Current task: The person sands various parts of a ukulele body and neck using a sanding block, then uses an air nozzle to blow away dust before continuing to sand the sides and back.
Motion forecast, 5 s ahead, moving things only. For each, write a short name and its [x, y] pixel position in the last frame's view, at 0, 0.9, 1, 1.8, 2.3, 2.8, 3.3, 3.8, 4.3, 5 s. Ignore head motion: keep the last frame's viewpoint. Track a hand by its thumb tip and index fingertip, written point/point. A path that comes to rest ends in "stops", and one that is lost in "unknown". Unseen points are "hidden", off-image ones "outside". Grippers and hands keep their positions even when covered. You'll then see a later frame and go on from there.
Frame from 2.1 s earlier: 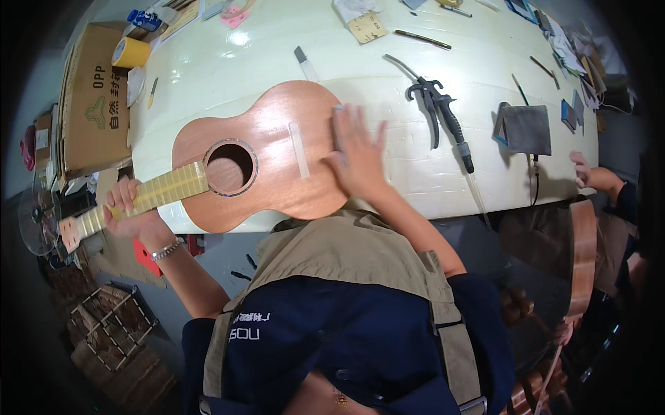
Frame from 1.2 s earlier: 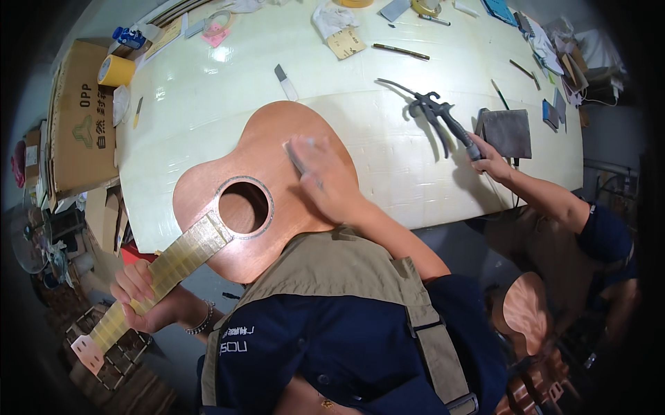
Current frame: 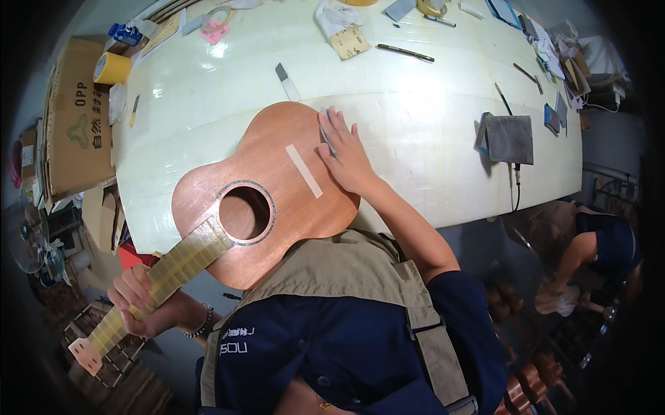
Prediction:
wooden ukulele with taped fretboard: [247, 207] [246, 209] [248, 209] [255, 203] [247, 195] [228, 185] [229, 190] [239, 189] [253, 191] [251, 190]
gray-blue sandpaper pad: [325, 135] [333, 129] [338, 129] [302, 193] [345, 144] [337, 194] [325, 192] hidden hidden [316, 205]
left hand: [124, 312]/[127, 307] [130, 312]/[132, 306] [129, 310]/[132, 305] [117, 293]/[126, 288] [111, 280]/[119, 274] [125, 246]/[130, 238] [123, 257]/[126, 248] [121, 267]/[123, 257] [105, 270]/[116, 261] [101, 265]/[111, 259]
right hand: [306, 157]/[313, 118] [306, 141]/[311, 106] [325, 142]/[333, 109] [304, 221]/[306, 180] [338, 162]/[348, 130] [332, 208]/[340, 178] [310, 212]/[332, 171] [305, 169]/[325, 129] [269, 255]/[276, 203] [315, 218]/[323, 176]

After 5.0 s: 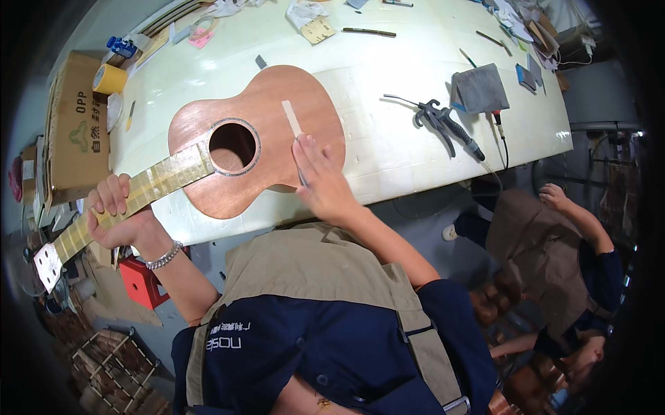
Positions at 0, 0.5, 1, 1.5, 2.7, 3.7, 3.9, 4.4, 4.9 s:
wooden ukulele with taped fretboard: [235, 146] [238, 139] [230, 145] [223, 144] [228, 109] [227, 103] [212, 71] [193, 72] [171, 81]
gray-blue sandpaper pad: [300, 166] [283, 156] [263, 144] [251, 177] [199, 180] [379, 108] [285, 56] [287, 36] [289, 93]
left hand: [89, 211]/[100, 211] [87, 204]/[100, 203] [83, 203]/[98, 202] [84, 193]/[98, 195] [79, 147]/[99, 148] [40, 161]/[73, 133] unknown
right hand: [300, 180]/[304, 138] [308, 157]/[315, 117] [265, 190]/[264, 135] [257, 214]/[254, 152] [250, 204]/[202, 180] [365, 136]/[377, 102] [299, 112]/[294, 52] [290, 125]/[280, 52] [262, 154]/[284, 50]

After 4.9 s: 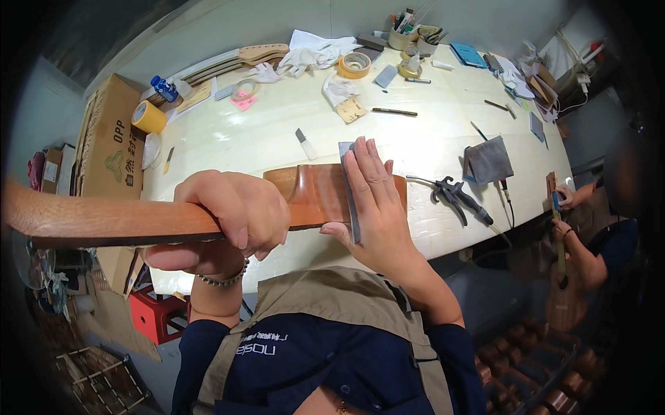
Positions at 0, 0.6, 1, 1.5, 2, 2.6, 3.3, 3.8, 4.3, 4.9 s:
wooden ukulele with taped fretboard: [312, 195] [450, 190] [329, 188] [348, 182] [268, 196] [228, 214] [257, 200] [269, 182] [245, 202] [237, 199]
gray-blue sandpaper pad: [349, 187] [413, 156] [368, 184] [308, 147] [360, 161] [308, 167] [226, 181] [275, 181] [317, 182] [323, 162]
left hand: [143, 267]/[236, 238] [286, 181]/[385, 191] [113, 236]/[183, 221] [123, 268]/[182, 241] [114, 275]/[140, 266] [176, 243]/[181, 240] [191, 226]/[197, 217] [201, 185]/[198, 179] [176, 171]/[173, 165] [167, 187]/[146, 187]
right hand: [322, 231]/[350, 152] [359, 221]/[405, 162] [362, 209]/[375, 163] [276, 236]/[279, 161] [334, 195]/[350, 154] [302, 200]/[309, 158] [231, 234]/[225, 192] [268, 201]/[273, 166] [313, 186]/[315, 173] [335, 185]/[328, 155]

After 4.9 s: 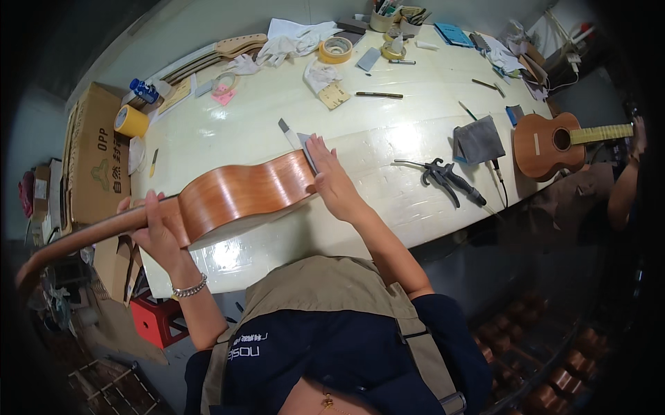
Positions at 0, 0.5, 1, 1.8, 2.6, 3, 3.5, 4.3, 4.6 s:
wooden ukulele with taped fretboard: [223, 197] [257, 121] [254, 162] [206, 187] [221, 231] [259, 247] [233, 222] [257, 187] [243, 218]
gray-blue sandpaper pad: [308, 151] [306, 142] [304, 132] [237, 134] [312, 168] hidden hidden [203, 227] [302, 147]
left hand: [153, 193]/[132, 194] [271, 109]/[244, 91] [199, 137]/[186, 127] [181, 161]/[166, 159] [144, 268]/[139, 265] [176, 282]/[162, 270] [135, 233]/[147, 231] [145, 231]/[153, 243] [137, 228]/[148, 240]
right hand: [321, 174]/[312, 143] [277, 195]/[299, 119] [280, 203]/[305, 129] [227, 218]/[224, 146] [316, 167]/[296, 165] [358, 194]/[335, 189] [311, 183]/[319, 155] [220, 249]/[199, 192] [282, 177]/[288, 145]

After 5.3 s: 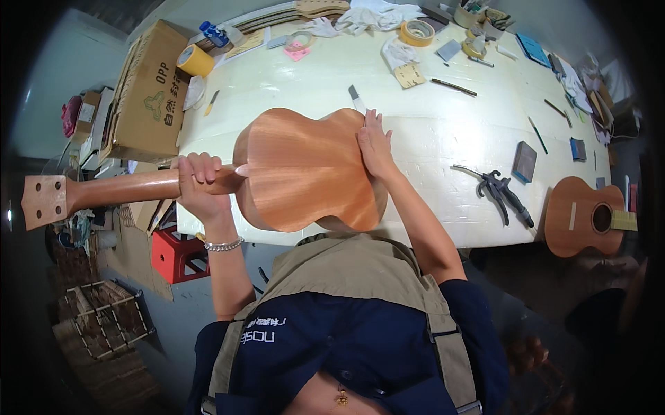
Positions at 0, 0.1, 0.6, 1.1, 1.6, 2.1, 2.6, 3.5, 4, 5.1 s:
wooden ukulele with taped fretboard: [286, 169] [283, 170] [295, 172] [280, 181] [283, 180] [290, 190] [295, 178] [210, 151] [274, 160] [294, 155]
gray-blue sandpaper pad: hidden hidden hidden [346, 210] [315, 184] [277, 154] [325, 150] [421, 188] [414, 176] [355, 159]
left hand: [179, 158]/[190, 177] [183, 157]/[192, 175] [180, 171]/[194, 192] [173, 177]/[184, 195] [174, 177]/[184, 194] [179, 168]/[191, 187] [183, 165]/[195, 186] [114, 140]/[137, 115] [347, 169]/[352, 150] [295, 168]/[287, 132]
right hand: [346, 131]/[359, 108] [294, 156]/[308, 115] [292, 194]/[295, 163] [348, 241]/[350, 197] [342, 192]/[349, 156] [280, 167]/[278, 128] [324, 192]/[321, 154] [429, 191]/[422, 176] [399, 194]/[410, 167] [350, 186]/[355, 151]

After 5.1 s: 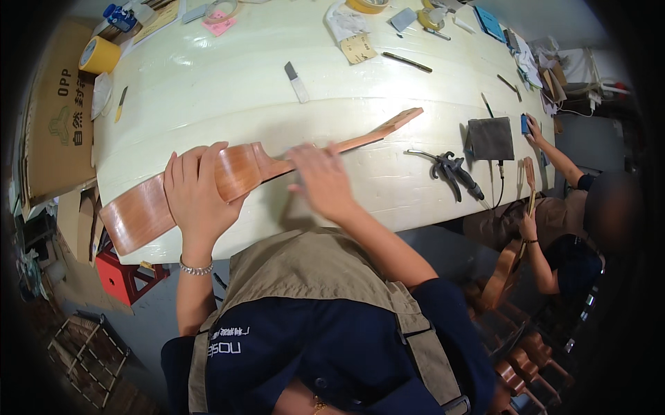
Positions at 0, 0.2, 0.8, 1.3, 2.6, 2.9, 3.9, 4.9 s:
wooden ukulele with taped fretboard: [237, 172] [242, 182] [237, 165] [238, 168] [225, 169] [231, 170] [227, 175] [217, 156]
gray-blue sandpaper pad: [302, 154] [377, 132] [374, 131] [387, 116] [284, 146] [282, 140] [277, 120] [285, 111]
left hand: [239, 185]/[224, 144] [241, 191]/[229, 155] [234, 184]/[221, 138] [230, 186]/[217, 143] [258, 213]/[251, 176] [257, 194]/[249, 169] [233, 193]/[203, 149] [220, 161]/[201, 113]
right hand: [299, 185]/[303, 146] [356, 163]/[366, 134] [357, 157]/[372, 125] [388, 136]/[401, 106] [288, 179]/[295, 145] [272, 173]/[282, 141] [274, 157]/[277, 122] [272, 153]/[280, 116]

